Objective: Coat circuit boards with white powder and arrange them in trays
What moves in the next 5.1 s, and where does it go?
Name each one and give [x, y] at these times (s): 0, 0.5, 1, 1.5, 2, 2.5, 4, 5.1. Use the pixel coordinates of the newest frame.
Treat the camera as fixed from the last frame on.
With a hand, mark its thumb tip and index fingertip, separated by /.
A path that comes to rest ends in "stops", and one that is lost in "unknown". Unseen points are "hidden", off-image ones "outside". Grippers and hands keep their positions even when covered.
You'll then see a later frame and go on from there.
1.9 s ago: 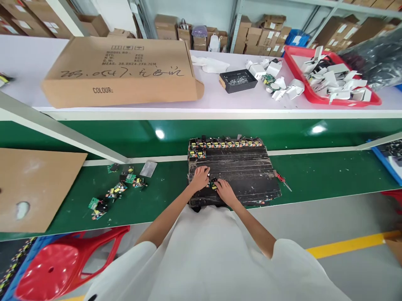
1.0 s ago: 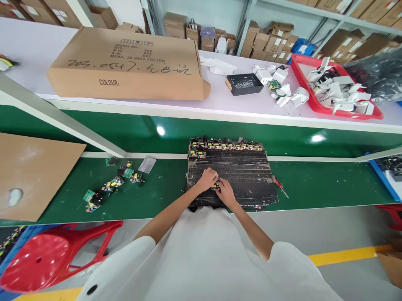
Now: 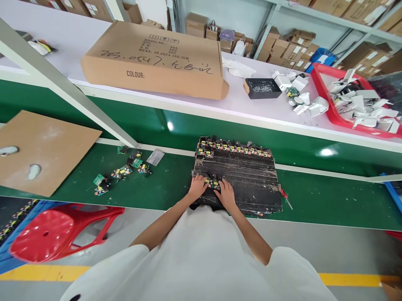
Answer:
small circuit board with yellow transformer: [207, 181] [206, 182] [206, 183] [215, 161] [215, 157] stops
small circuit board with yellow transformer: [215, 183] [212, 183] [212, 183] [216, 174] [220, 166] [224, 158] stops
small circuit board with yellow transformer: [126, 171] [126, 171] [126, 171] [126, 171] [126, 171] [126, 171] [180, 182] [215, 186]
small circuit board with yellow transformer: hidden hidden hidden hidden hidden hidden [136, 187] [224, 199]
left hand: [207, 184]/[207, 180] [206, 183]/[207, 180] [204, 183]/[206, 181] [203, 185]/[207, 183] [202, 185]/[206, 184] [186, 190]/[191, 187] [148, 187]/[142, 187] [225, 203]/[226, 194]
right hand: [215, 189]/[218, 182] [207, 188]/[210, 179] [208, 187]/[210, 182] [217, 165]/[218, 161] [217, 159]/[216, 156] [206, 178]/[204, 180] [178, 187]/[182, 180] [228, 196]/[226, 192]

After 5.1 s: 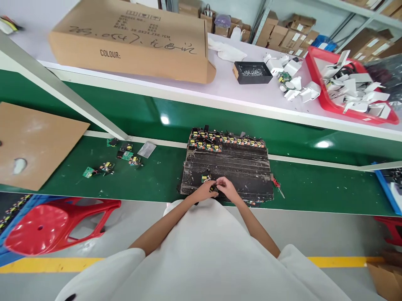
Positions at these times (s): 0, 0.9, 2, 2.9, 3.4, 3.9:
small circuit board with yellow transformer: [206, 176] [206, 176] [209, 178] [225, 150] stops
small circuit board with yellow transformer: [214, 188] [221, 181] [216, 180] hidden hidden [232, 151]
left hand: [216, 193]/[217, 184] [223, 179]/[225, 170] [208, 181]/[210, 177] [203, 180]/[205, 180] [201, 180]/[204, 182] [200, 178]/[204, 177]
right hand: [218, 186]/[216, 182] [223, 177]/[219, 173] [215, 183]/[214, 175] [225, 156]/[226, 151] [223, 152]/[224, 148] [218, 166]/[216, 167]

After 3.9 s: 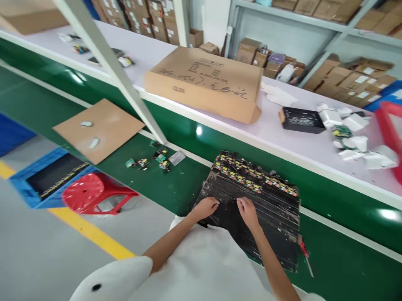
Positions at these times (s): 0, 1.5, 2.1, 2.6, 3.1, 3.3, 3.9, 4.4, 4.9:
small circuit board with yellow transformer: [131, 163] [115, 171] [182, 189] [237, 208] [237, 206] [238, 204] [239, 208] [233, 206] [238, 206]
small circuit board with yellow transformer: [143, 163] [141, 178] [216, 203] [240, 220] [244, 217] [248, 212] [247, 213] [242, 210] hidden
left hand: [216, 205]/[220, 206] [118, 167]/[122, 168] [185, 179]/[189, 186] [242, 209]/[241, 203] [237, 201]/[235, 198] [237, 207]/[234, 198] [236, 211]/[240, 207] [231, 207]/[235, 203] [227, 205]/[230, 204]
right hand: [239, 201]/[236, 200] [143, 175]/[142, 174] [215, 203]/[220, 201] [243, 219]/[247, 225] [244, 222]/[246, 215] [248, 216]/[251, 212] [247, 217]/[251, 213] [233, 215]/[236, 205] [238, 211]/[241, 205]

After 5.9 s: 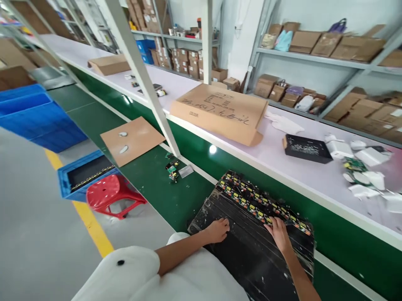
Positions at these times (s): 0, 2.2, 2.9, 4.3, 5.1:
small circuit board with yellow transformer: [172, 169] [183, 193] [231, 224] [234, 233] [232, 232]
small circuit board with yellow transformer: [175, 177] [217, 203] [242, 244] [243, 236] [239, 239]
left hand: [231, 232]/[231, 227] [192, 196]/[193, 193] [229, 231]/[233, 224] [231, 236]/[237, 227] [232, 222]/[236, 222]
right hand: [267, 225]/[270, 218] [219, 211]/[222, 204] [245, 266]/[246, 254] [245, 243]/[243, 233] [229, 239]/[234, 232]

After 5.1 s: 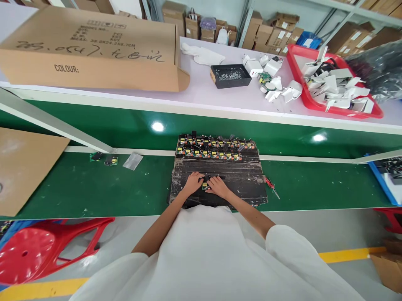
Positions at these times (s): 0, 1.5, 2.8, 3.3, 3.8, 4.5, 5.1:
small circuit board with yellow transformer: [205, 186] [243, 156] hidden hidden [243, 159] stops
small circuit board with yellow transformer: [212, 186] [250, 156] hidden hidden [250, 160] stops
small circuit board with yellow transformer: [96, 156] [96, 156] hidden hidden [104, 234] [192, 182] [194, 179]
small circuit board with yellow transformer: [112, 161] [112, 161] [113, 164] [112, 159] [109, 188] [206, 182] [205, 178]
right hand: [205, 191]/[207, 184] [244, 158]/[244, 156] [104, 169]/[102, 165] [102, 161]/[102, 158] [108, 187]/[104, 182] [203, 184]/[204, 181] [203, 174]/[206, 178]

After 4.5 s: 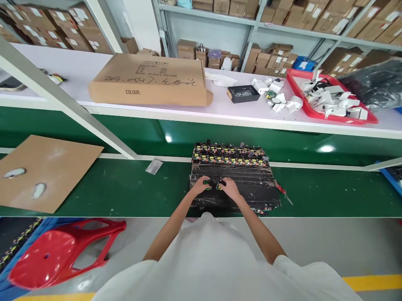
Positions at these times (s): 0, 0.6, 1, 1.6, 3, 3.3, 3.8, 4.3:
small circuit board with yellow transformer: [208, 184] [210, 181] [203, 181] [205, 184] [202, 180] [195, 169] [192, 168] [191, 173]
small circuit board with yellow transformer: [220, 185] [220, 180] [216, 178] [216, 181] hidden hidden hidden hidden
left hand: [211, 184]/[210, 179] [210, 184]/[209, 183] [200, 179]/[200, 181] [203, 183]/[200, 187] [192, 187]/[194, 192] [191, 194]/[193, 195] [189, 200]/[194, 197] [189, 201]/[192, 198]
right hand: [220, 184]/[220, 182] [220, 175]/[223, 179] [219, 175]/[220, 176] [218, 186]/[219, 186] [204, 186]/[204, 180] [196, 174]/[198, 169] [193, 174]/[195, 168] [196, 178]/[194, 175]

